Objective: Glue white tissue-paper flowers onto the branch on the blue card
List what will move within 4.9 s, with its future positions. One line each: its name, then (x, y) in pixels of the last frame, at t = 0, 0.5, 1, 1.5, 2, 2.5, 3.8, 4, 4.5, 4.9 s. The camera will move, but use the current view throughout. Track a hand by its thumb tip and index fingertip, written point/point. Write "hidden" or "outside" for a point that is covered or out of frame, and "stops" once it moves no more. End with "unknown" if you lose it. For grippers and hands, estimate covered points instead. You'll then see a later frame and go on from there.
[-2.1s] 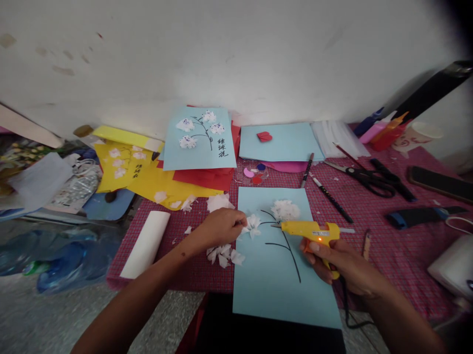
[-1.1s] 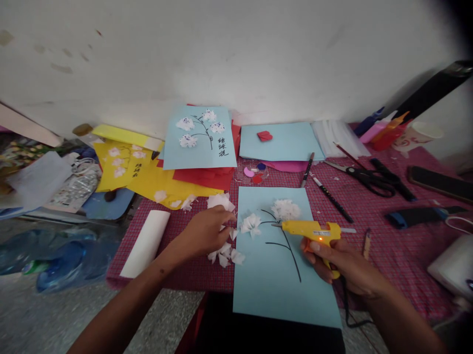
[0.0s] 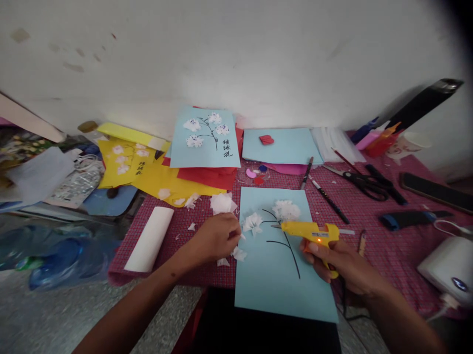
yellow hot glue gun: (316, 232) (288, 250) (274, 245) (273, 246) (277, 249) (297, 251) (305, 251) (304, 251) (302, 253) (289, 256)
white tissue-paper petal: (239, 254) (239, 254) (239, 254) (239, 254) (239, 254) (239, 254) (239, 254) (239, 254) (241, 248) (241, 244)
left hand: (237, 236)/(237, 240) (236, 239)/(236, 243) (235, 240)/(234, 244) (235, 239)/(234, 244) (235, 238)/(234, 243) (237, 236)/(236, 242) (243, 231)/(244, 233) (231, 226)/(234, 224) (244, 262)/(239, 256) (242, 250)/(243, 253)
right hand: (308, 245)/(307, 258) (283, 262)/(284, 268) (271, 257)/(270, 258) (270, 256)/(271, 259) (275, 258)/(275, 259) (289, 264)/(298, 280) (296, 263)/(301, 281) (296, 264)/(302, 282) (294, 265)/(306, 286) (283, 268)/(279, 267)

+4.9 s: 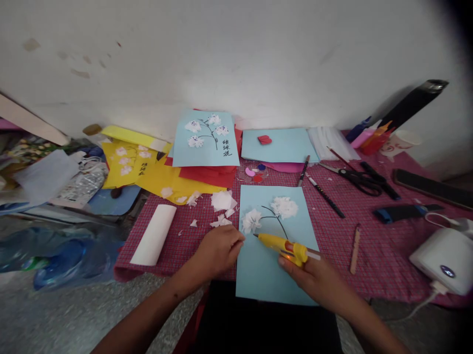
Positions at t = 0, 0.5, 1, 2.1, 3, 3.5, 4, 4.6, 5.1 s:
white tissue-paper petal: (242, 238) (240, 234) (249, 229) stops
left hand: (242, 243)/(243, 246) (239, 236)/(244, 234) (247, 245)/(251, 250) (247, 239)/(251, 243) (249, 240)/(251, 244) (247, 238)/(249, 242) (250, 237)/(251, 242) (252, 239)/(254, 238) (252, 235)/(252, 236)
right hand: (281, 258)/(277, 259) (280, 257)/(275, 257) (277, 255)/(270, 251) (278, 251)/(273, 249) stops

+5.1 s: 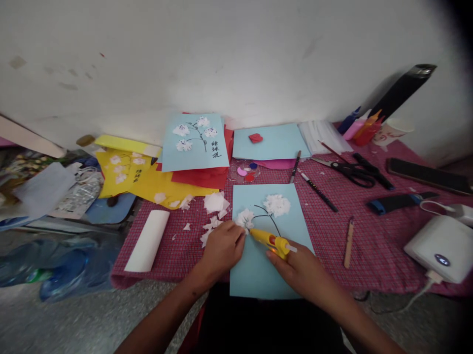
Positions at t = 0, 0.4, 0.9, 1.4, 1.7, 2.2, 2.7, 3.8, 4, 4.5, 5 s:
yellow hot glue gun: (272, 241) (284, 247) (313, 239) (304, 248) (316, 242) (316, 238) (317, 237) (313, 240) (304, 238) (282, 241) (291, 237)
white tissue-paper petal: hidden hidden hidden hidden hidden hidden hidden (226, 236) (245, 233) (246, 228) hidden
left hand: (244, 235)/(245, 236) (243, 234)/(244, 234) (239, 262)/(243, 262) (226, 257)/(233, 254) (234, 272)/(241, 266) (244, 294)/(256, 288) (228, 281)/(233, 270) (223, 238)/(225, 240) (243, 261)/(247, 265) (244, 252)/(246, 255) (250, 257)/(250, 261)
right hand: (270, 251)/(264, 246) (280, 257)/(276, 257) (303, 252)/(299, 260) (293, 259)/(291, 265) (303, 253)/(298, 258) (304, 249)/(305, 261) (305, 247)/(310, 265) (303, 249)/(299, 256) (297, 251)/(298, 259) (279, 253)/(275, 252) (285, 249)/(284, 253)

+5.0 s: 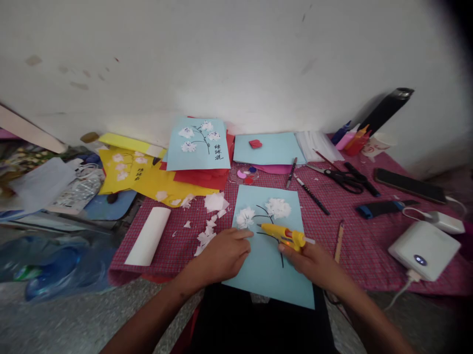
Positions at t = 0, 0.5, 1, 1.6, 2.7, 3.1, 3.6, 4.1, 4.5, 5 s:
yellow hot glue gun: (286, 235) (281, 236) (272, 234) (272, 233) (277, 228) (299, 231) (304, 234) stops
white tissue-paper petal: hidden hidden hidden hidden hidden (246, 239) (250, 231) (251, 227) stops
left hand: (248, 253)/(248, 257) (246, 244)/(249, 249) (243, 245)/(249, 248) (243, 245)/(248, 249) (244, 244)/(248, 247) (245, 242)/(250, 243) (246, 237)/(250, 236) (249, 233)/(250, 233) (249, 230)/(250, 232) (251, 233)/(249, 230)
right hand: (281, 246)/(279, 251) (277, 246)/(272, 244) (269, 244)/(265, 244) (269, 243)/(266, 244) (275, 237)/(274, 240) (292, 240)/(301, 257) (297, 244)/(304, 259) stops

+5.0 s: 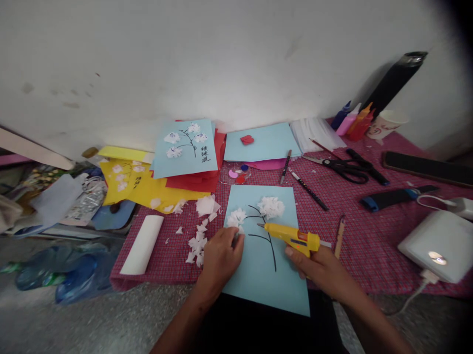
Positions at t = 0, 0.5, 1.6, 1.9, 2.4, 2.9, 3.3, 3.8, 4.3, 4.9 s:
yellow hot glue gun: (297, 238) (298, 237) (281, 236) (271, 232) (268, 229) (268, 227) (268, 231) (275, 228) (276, 236) (275, 240)
white tissue-paper petal: hidden hidden (219, 226) (226, 232) (229, 227) (224, 229) (224, 228) (228, 222) (246, 213) hidden
left hand: (240, 237)/(239, 233) (229, 239)/(231, 233) (219, 226)/(215, 230) (226, 231)/(222, 231) (228, 232)/(229, 218) (223, 235)/(227, 221) (225, 232)/(225, 225) (229, 223)/(228, 221) (244, 215)/(246, 214) (249, 220)/(250, 224)
right hand: (288, 250)/(296, 264) (287, 249)/(294, 262) (275, 248)/(279, 257) (267, 241)/(263, 240) (265, 239)/(266, 242) (264, 237)/(268, 242) (265, 242)/(270, 249) (270, 240)/(279, 252) (272, 247)/(270, 248) (270, 251)/(269, 250)

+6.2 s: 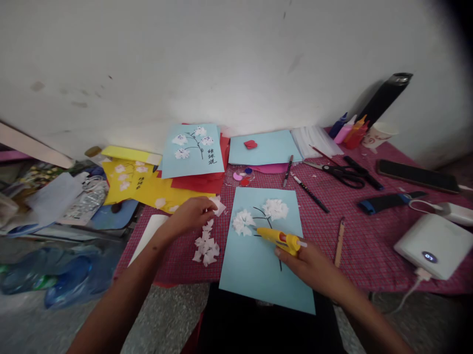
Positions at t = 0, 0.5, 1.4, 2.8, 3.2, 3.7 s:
yellow hot glue gun: (282, 239) (280, 238) (280, 239) (282, 239) (286, 240) (299, 240)
left hand: (212, 211)/(215, 212) (213, 219)/(214, 224) (246, 230)/(250, 232) (244, 226)/(247, 227) (245, 227)/(254, 225) (254, 232)/(248, 225)
right hand: (278, 250)/(275, 251) (276, 248)/(274, 250) (277, 250)/(272, 247) (279, 250)/(274, 249) (281, 250)/(281, 255) (293, 251)/(293, 258)

